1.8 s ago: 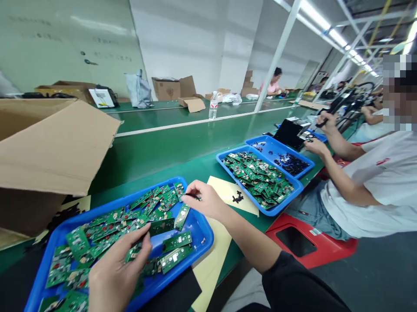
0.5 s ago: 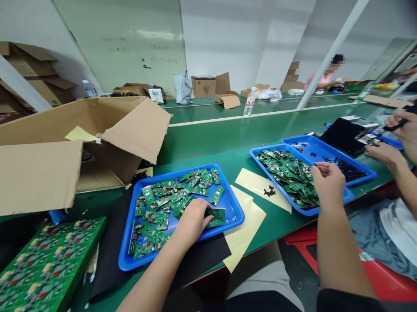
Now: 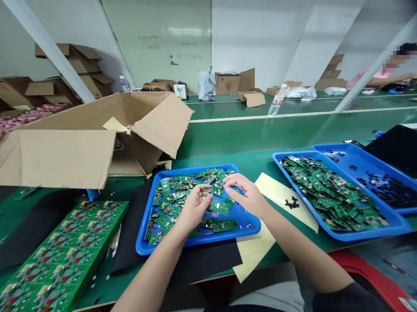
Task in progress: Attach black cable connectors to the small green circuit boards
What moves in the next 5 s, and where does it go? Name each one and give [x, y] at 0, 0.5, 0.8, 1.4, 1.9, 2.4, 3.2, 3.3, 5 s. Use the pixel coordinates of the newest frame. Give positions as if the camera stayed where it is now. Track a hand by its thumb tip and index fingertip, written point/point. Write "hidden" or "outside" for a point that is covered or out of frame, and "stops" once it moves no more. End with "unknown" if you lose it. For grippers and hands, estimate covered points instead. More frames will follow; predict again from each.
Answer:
small green circuit board: [219, 206] [213, 207] [212, 207] [215, 209] [217, 210] [206, 204] [215, 212] [216, 212] [221, 205]
thin black strip: [289, 190] [219, 193] [220, 197] [222, 197] [224, 205] [231, 193] [219, 198] [220, 198] hidden
left hand: [215, 194]/[212, 188] [216, 196]/[213, 200] [217, 195]/[210, 203] [220, 201]/[213, 206] [221, 200]/[214, 206] [211, 192]/[209, 197] [218, 201]/[228, 200] [218, 201]/[228, 200] [225, 196]/[221, 211]
right hand: [227, 190]/[224, 191] [224, 195]/[216, 192] [224, 194]/[216, 194] [230, 195]/[218, 197] [230, 189]/[223, 187] [232, 198]/[232, 208] [225, 204]/[227, 211] [225, 204]/[227, 211] [225, 188]/[226, 171]

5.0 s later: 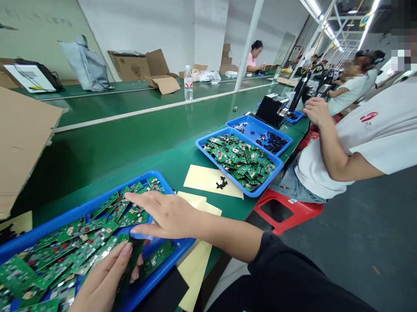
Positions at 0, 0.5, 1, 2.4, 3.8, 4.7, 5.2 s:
small green circuit board: [132, 260] [125, 257] hidden [120, 274] [129, 286] [105, 265] [109, 274]
thin black strip: hidden [126, 232] [125, 236] [128, 265] [136, 247] [125, 264] [123, 270]
left hand: [134, 244]/[139, 266] [136, 251]/[140, 243] unknown
right hand: [129, 233]/[128, 203] [126, 246]/[131, 241] [126, 248]/[129, 249] [133, 271]/[143, 268] [142, 238]/[137, 247] [135, 249]/[141, 261] [123, 279]/[142, 282]

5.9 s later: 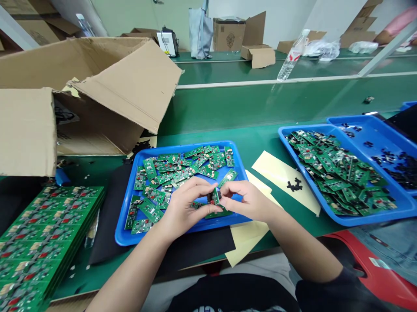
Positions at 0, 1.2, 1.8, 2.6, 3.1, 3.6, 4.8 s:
left hand: [221, 210]/[221, 191] [220, 205]/[221, 179] [213, 196]/[221, 187] [208, 194]/[214, 184] [209, 192]/[213, 179] [208, 190]/[211, 178] unknown
right hand: [220, 202]/[224, 207] [223, 190]/[221, 195] [220, 193]/[218, 198] [217, 193]/[217, 185] [216, 187]/[212, 184] [216, 186]/[213, 191] [220, 214]/[226, 178]

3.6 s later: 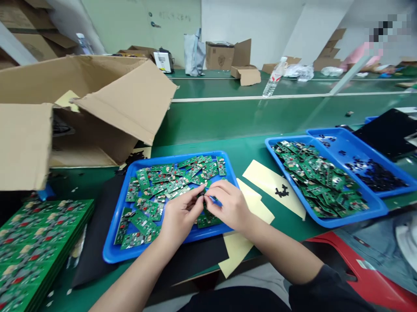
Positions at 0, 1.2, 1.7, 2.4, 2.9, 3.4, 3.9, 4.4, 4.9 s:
right hand: [209, 195]/[206, 200] [213, 222]/[218, 187] [325, 144]/[331, 140] [254, 214]/[248, 187] [248, 255]/[245, 211] [255, 288]/[256, 237] [272, 248]/[276, 219] [284, 215]/[279, 196] [281, 205]/[277, 198]

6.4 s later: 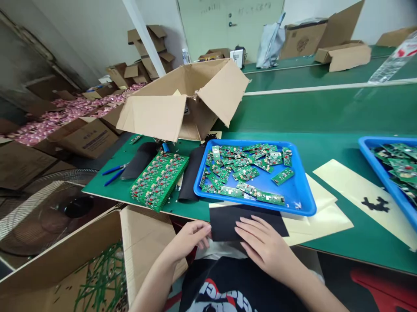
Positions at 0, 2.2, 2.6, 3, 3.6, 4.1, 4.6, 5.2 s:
small green circuit board: [270, 198] [270, 198] [270, 198] [273, 192] [264, 172] [261, 171] [263, 173] [264, 174]
thin black strip: hidden [319, 203] [343, 208] [379, 214] [301, 139] [273, 153] [270, 158] [271, 157]
black foam sheet: [244, 223] [257, 222] [260, 220] [257, 216] stops
left hand: [215, 226]/[211, 236] [231, 227]/[248, 218] [236, 226]/[252, 216] [268, 196]/[269, 194] [281, 166]/[277, 163] [268, 156]/[271, 161] [268, 161]/[273, 166] [271, 158]/[274, 168]
right hand: [246, 240]/[234, 230] [371, 204]/[365, 204] unknown

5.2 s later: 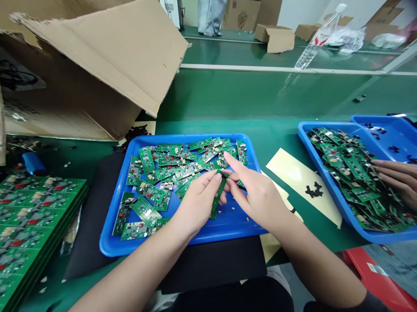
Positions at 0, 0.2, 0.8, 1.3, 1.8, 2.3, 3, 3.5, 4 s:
small green circuit board: [218, 195] [218, 194] [220, 188] [218, 192] [220, 192] [220, 181] [225, 185] [218, 196] [223, 203]
thin black strip: [225, 173] [225, 173] [228, 174] [228, 173] [231, 173] [234, 173] [259, 204] [237, 198] [241, 203]
left hand: [224, 175]/[230, 189] [223, 173]/[232, 183] [226, 177]/[228, 195] [229, 179]/[229, 197] [233, 184]/[230, 205] [230, 186]/[234, 171] [227, 190]/[229, 174] [227, 196]/[240, 189] [239, 210]/[251, 192]
right hand: [232, 180]/[221, 155] [235, 178]/[224, 154] [238, 176]/[224, 157] [238, 177]/[228, 176] [241, 178]/[226, 178] [240, 180]/[236, 175] [300, 194]/[276, 163] [245, 211]/[239, 210] [241, 208]/[249, 212]

